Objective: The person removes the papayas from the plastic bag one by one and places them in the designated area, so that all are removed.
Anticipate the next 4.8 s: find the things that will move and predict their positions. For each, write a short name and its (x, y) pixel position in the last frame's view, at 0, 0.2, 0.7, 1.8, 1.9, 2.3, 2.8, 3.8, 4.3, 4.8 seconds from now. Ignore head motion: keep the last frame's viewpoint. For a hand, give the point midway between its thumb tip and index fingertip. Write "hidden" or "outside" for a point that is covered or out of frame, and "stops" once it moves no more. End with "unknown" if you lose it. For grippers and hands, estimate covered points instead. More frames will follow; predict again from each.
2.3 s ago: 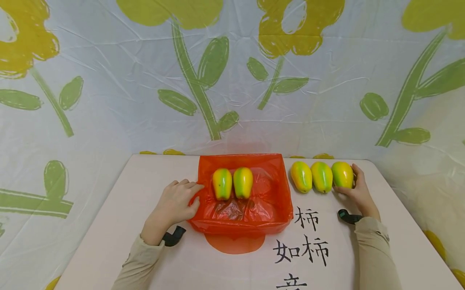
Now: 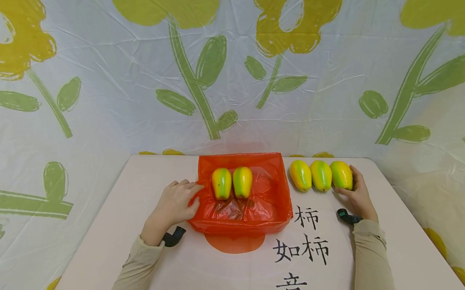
right hand: (347, 177) (347, 177) (348, 178) (350, 174) (351, 173) (351, 164) (337, 147) (256, 149) (242, 168) (239, 181)

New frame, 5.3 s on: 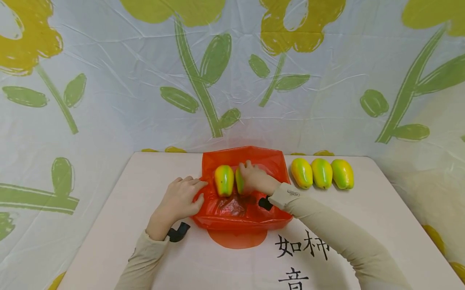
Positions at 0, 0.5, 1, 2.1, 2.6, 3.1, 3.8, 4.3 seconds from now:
yellow-green papaya with orange blush: (241, 180) (241, 178) (248, 169) (275, 165) (295, 162) (315, 168) (315, 198) (315, 206)
right hand: (242, 180) (241, 179) (248, 167) (277, 165) (298, 164) (317, 169) (319, 199) (318, 206)

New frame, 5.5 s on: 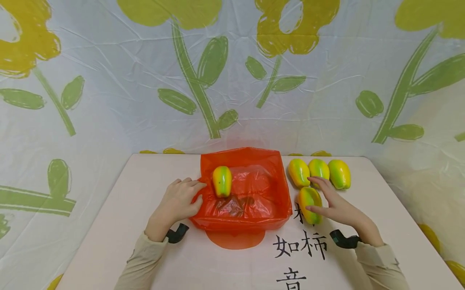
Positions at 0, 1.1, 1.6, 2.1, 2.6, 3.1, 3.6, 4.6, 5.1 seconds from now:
yellow-green papaya with dark speck: (222, 181) (222, 181) (222, 181) (220, 181) (219, 182) (220, 180) (228, 171) (276, 162) (312, 166)
right hand: (309, 194) (258, 155) (227, 161) (219, 179) (218, 183) (220, 181) (227, 172) (280, 165) (315, 170)

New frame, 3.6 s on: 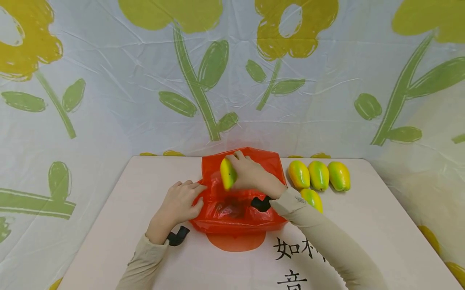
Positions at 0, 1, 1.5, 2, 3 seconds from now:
yellow-green papaya with dark speck: (228, 173) (277, 164) (312, 168) (334, 181) (335, 207)
right hand: (227, 174) (280, 167) (315, 172) (338, 185) (338, 210)

